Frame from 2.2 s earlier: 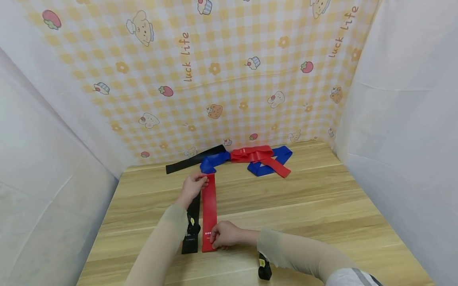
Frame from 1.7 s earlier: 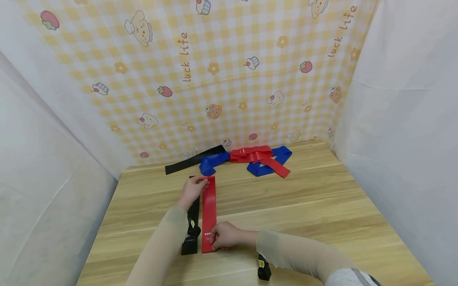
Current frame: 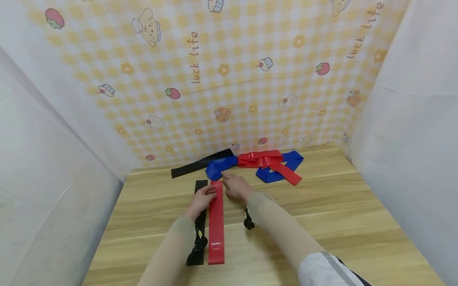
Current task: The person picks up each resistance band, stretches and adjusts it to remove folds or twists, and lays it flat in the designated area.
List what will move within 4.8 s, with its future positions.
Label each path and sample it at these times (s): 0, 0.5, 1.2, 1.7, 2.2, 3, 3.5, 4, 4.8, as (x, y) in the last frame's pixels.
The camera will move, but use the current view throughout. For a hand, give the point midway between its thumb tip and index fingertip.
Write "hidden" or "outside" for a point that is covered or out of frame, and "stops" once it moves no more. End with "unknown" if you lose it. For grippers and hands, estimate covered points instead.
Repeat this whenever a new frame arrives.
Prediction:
blue resistance band: (223, 164) (222, 164) (224, 166) (227, 167) (230, 167) (229, 172) (235, 179) (242, 192) (247, 205)
left hand: (213, 191) (212, 191) (205, 179) (209, 178) (213, 175) (216, 187) (217, 202) (219, 219) (215, 229)
right hand: (221, 186) (216, 183) (211, 186) (214, 186) (222, 174) (234, 162) (241, 165) (254, 174) (269, 182)

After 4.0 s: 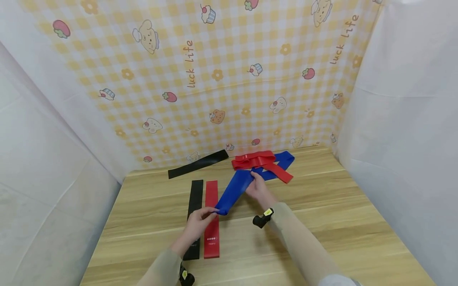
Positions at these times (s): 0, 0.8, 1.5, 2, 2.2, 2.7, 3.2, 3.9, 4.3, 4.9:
blue resistance band: (236, 188) (240, 201) (239, 210) (238, 211) (237, 212) (236, 213) (232, 206) (227, 199) (230, 200) (230, 203)
left hand: (214, 214) (210, 224) (204, 230) (206, 227) (205, 226) (206, 227) (200, 223) (191, 214) stops
right hand: (247, 173) (262, 180) (266, 187) (265, 187) (262, 188) (263, 189) (265, 186) (265, 184) (264, 184) (264, 189)

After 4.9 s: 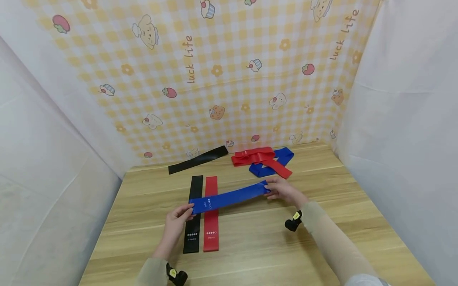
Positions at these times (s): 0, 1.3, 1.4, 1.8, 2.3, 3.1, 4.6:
left hand: (189, 208) (197, 224) (199, 227) (207, 231) (215, 233) (224, 239) (228, 243)
right hand: (263, 185) (255, 170) (253, 168) (249, 160) (240, 157) (231, 156) (226, 163)

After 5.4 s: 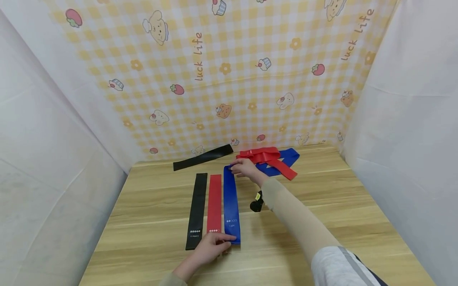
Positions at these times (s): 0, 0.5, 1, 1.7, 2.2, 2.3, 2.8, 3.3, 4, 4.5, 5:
right hand: (228, 166) (228, 167) (228, 167) (228, 169) (228, 171) (227, 171) (228, 173) (227, 175) (229, 175) (251, 162) (271, 156)

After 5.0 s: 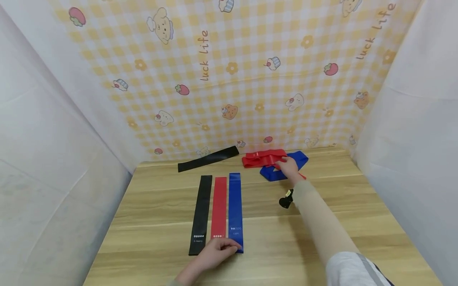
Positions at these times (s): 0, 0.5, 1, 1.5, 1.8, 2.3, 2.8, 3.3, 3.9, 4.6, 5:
red resistance band: (262, 156) (262, 156) (263, 156) (263, 156) (265, 155) (255, 155) (249, 159) (252, 162) (261, 188) (254, 206) (254, 207)
left hand: (236, 251) (233, 246) (233, 243) (232, 242) (232, 234) (226, 201) (231, 168) (244, 176) (241, 193) (235, 217) (234, 220)
right hand: (278, 159) (281, 158) (283, 157) (281, 156) (276, 152) (263, 143) (258, 142) (263, 140) (274, 166) (258, 205) (260, 209)

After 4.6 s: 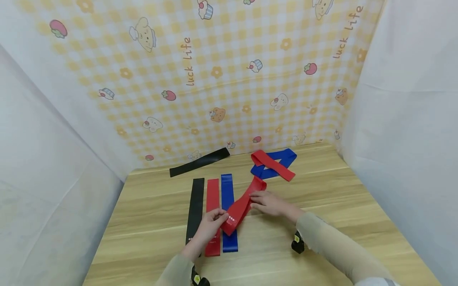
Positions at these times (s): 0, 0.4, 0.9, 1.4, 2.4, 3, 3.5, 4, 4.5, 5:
red resistance band: (243, 204) (244, 206) (243, 204) (246, 200) (255, 201) (251, 211) (251, 210) (251, 204) (250, 198) (247, 197)
left hand: (225, 216) (225, 219) (225, 219) (224, 223) (226, 224) (225, 228) (226, 228) (227, 223) (230, 230) (235, 237)
right hand: (248, 204) (251, 207) (250, 202) (259, 178) (277, 176) (273, 185) (276, 186) (271, 174) (263, 163) (255, 157)

